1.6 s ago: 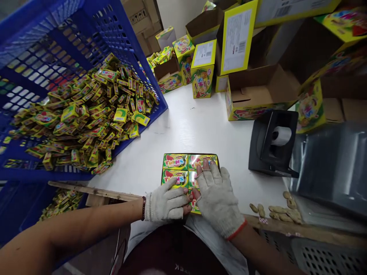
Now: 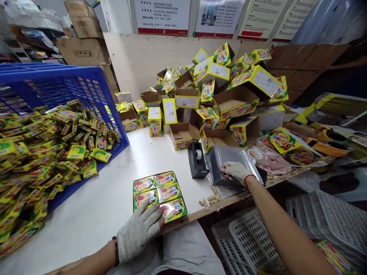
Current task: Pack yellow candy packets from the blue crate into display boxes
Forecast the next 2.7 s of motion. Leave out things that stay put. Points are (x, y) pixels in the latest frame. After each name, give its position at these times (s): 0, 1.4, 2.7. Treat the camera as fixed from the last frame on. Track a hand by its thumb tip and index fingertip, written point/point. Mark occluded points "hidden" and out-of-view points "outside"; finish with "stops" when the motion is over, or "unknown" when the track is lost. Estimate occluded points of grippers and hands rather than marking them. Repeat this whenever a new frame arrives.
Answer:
left hand: (158, 225)/(164, 220) (182, 226)/(188, 215) (213, 194)/(210, 203)
right hand: (218, 170)/(222, 170) (214, 197)/(211, 199) (210, 206)/(207, 205)

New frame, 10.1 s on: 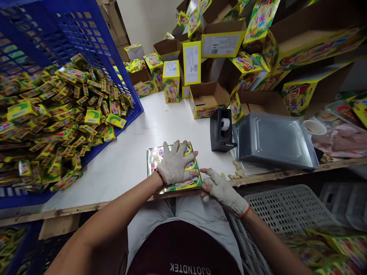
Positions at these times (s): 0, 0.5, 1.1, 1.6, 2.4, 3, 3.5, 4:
filled candy display box: (173, 168) (173, 168) (173, 168) (173, 168) (173, 168) (174, 168) (179, 151) (179, 152)
clear plastic lid: (173, 167) (174, 168) (174, 167) (174, 168) (174, 167) (174, 167) (179, 150) (179, 151)
left hand: (199, 174)/(197, 152) (200, 177)/(196, 152) (199, 176)/(197, 152) (201, 177)/(196, 151) (194, 163)/(195, 151) (167, 194)/(179, 185) (179, 173)/(186, 165) (176, 173)/(183, 168)
right hand: (199, 184)/(198, 172) (237, 144)/(233, 143) (232, 147)/(230, 152) (225, 156)/(228, 159) (196, 166)/(203, 165) (232, 147)/(233, 144) (226, 137)/(228, 140) (225, 151)/(230, 157)

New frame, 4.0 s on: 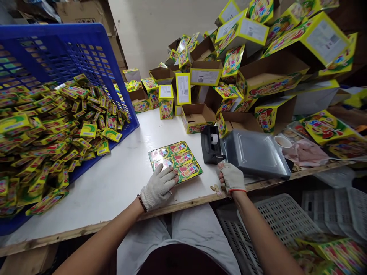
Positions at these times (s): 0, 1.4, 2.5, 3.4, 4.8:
left hand: (172, 186)/(179, 180) (171, 171)/(170, 167) (165, 172)/(157, 176) (161, 179)/(159, 187) (159, 183)/(161, 188)
right hand: (216, 163)/(221, 169) (189, 169)/(192, 178) (179, 176)/(170, 165) (170, 180)/(162, 174) (217, 164)/(218, 167)

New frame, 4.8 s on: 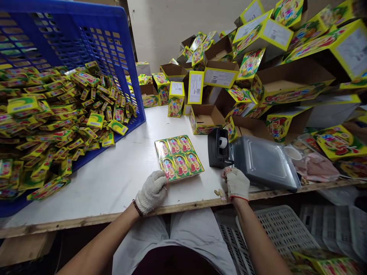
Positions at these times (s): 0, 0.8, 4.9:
blue crate of candy packets: (66, 103) (66, 103) (32, 108)
left hand: (164, 182)/(166, 187) (172, 184)/(173, 180) unknown
right hand: (225, 168)/(224, 172) (171, 182)/(176, 187) outside

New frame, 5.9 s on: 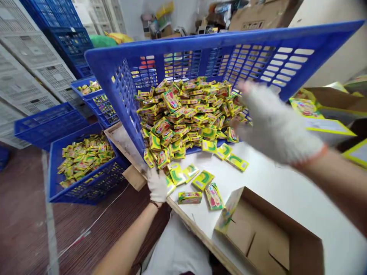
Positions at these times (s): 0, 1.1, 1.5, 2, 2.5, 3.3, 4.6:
bunch of yellow candy packets: hidden (206, 223) (211, 231) (205, 219) (221, 226) (220, 220) (223, 219)
right hand: (231, 121)/(238, 90) (205, 227)/(198, 214) (215, 237)/(211, 223) (209, 227)/(199, 212) (217, 234)/(221, 226) (218, 224)/(222, 215) (231, 216)/(223, 205)

